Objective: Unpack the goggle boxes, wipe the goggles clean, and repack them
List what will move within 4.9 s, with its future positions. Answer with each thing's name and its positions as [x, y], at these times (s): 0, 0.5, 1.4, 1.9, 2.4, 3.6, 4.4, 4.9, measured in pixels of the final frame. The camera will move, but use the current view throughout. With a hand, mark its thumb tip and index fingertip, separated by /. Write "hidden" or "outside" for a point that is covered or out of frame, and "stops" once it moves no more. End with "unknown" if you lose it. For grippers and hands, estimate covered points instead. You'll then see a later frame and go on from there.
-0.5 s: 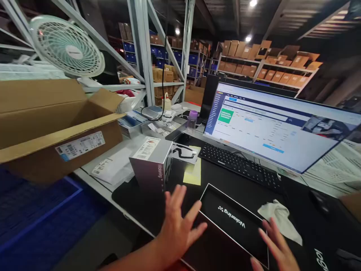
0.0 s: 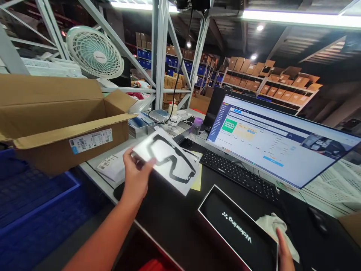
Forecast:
silver goggle box sleeve: [166, 160] [192, 175] [242, 210] [228, 207] [228, 210] [221, 214] [220, 210] [232, 207]
left hand: [158, 158]/[145, 147] [178, 164]/[175, 163] [219, 192]/[207, 172] [206, 185]/[207, 183] [209, 192]/[209, 181] [202, 189]/[200, 181] [204, 194]/[202, 184] [211, 206]/[204, 184]

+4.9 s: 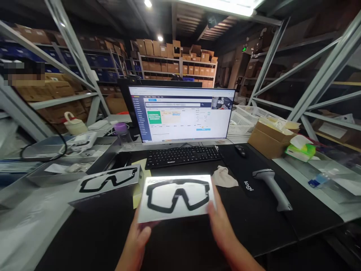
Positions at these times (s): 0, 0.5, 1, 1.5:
silver goggle box sleeve: [177, 198] [201, 215] [181, 194] [166, 169]
gray barcode scanner: [272, 187] [272, 187] [270, 185] [250, 217]
left hand: [152, 219]/[148, 196] [182, 226]/[167, 189] [176, 198]/[170, 183] [164, 178]/[164, 174]
right hand: [209, 202]/[210, 179] [212, 196]/[215, 177] [262, 183]/[265, 185] [247, 236]/[243, 217]

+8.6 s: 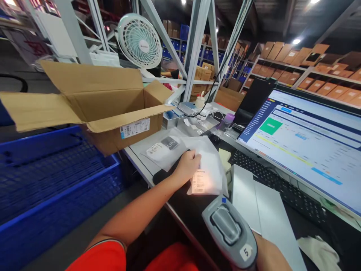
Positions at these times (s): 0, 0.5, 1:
frosted Wakening bag with label: [206, 167] [205, 179] [205, 179]
frosted Wakening bag with label: [165, 149] [165, 149] [179, 154]
left hand: [203, 152]/[198, 161] [194, 160]/[191, 159] [172, 152]/[168, 155]

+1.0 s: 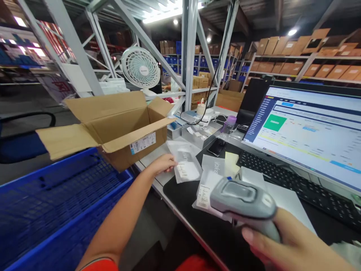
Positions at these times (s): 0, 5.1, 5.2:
frosted Wakening bag with label: [185, 163] [205, 198] [205, 198]
left hand: [179, 161]/[175, 164] [229, 181]/[232, 170] [226, 182]/[232, 174]
right hand: [241, 231]/[234, 215] outside outside

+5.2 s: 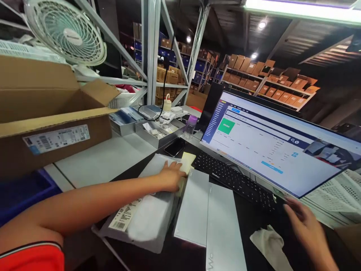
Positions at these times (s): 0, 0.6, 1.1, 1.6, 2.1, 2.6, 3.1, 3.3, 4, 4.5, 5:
silver goggle box sleeve: [225, 228] [225, 228] [232, 248] [227, 235] stops
silver goggle box: [192, 209] [193, 217] [200, 225] [191, 210] stops
frosted Wakening bag with label: [158, 164] [146, 167] [131, 157] [147, 157] stops
frosted Wakening bag with label: [144, 212] [131, 217] [118, 211] [122, 191] stops
yellow sticker sheet: [186, 166] [186, 166] [186, 166] [185, 175] [185, 174] [185, 174] [185, 174] [185, 172] [184, 163] stops
black computer mouse: [292, 209] [317, 232] stops
left hand: [174, 188]/[183, 178] [170, 194]/[170, 198] [158, 178]/[155, 182] [181, 200]/[190, 182] [184, 191]/[189, 185] [184, 190]/[189, 184] [185, 188]/[189, 178] [185, 189]/[190, 169] [188, 178]/[189, 176] [187, 177]/[188, 176] [186, 175]/[188, 174]
right hand: [286, 210]/[286, 200] [173, 210]/[173, 202] [196, 196]/[199, 197] [192, 189]/[192, 184] [193, 192]/[192, 183] [192, 184]/[192, 183] [188, 186]/[189, 177] [189, 178]/[187, 172] [190, 175]/[186, 174] [189, 175]/[186, 176] [189, 173]/[187, 160]

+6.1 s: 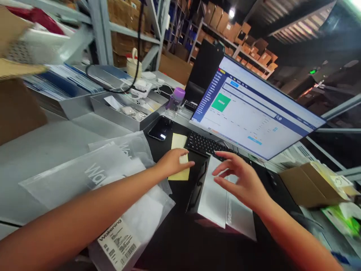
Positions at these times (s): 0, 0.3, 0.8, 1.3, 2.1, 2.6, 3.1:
left hand: [193, 163]/[188, 154] [193, 163]/[191, 154] [213, 181]/[215, 159] [210, 183]/[212, 162] [210, 180]/[211, 160] stops
right hand: [216, 178]/[216, 154] [262, 243]/[286, 223] [203, 229]/[213, 225] [203, 223]/[209, 221] [245, 251]/[244, 247] [242, 243]/[237, 239] [242, 240]/[237, 235]

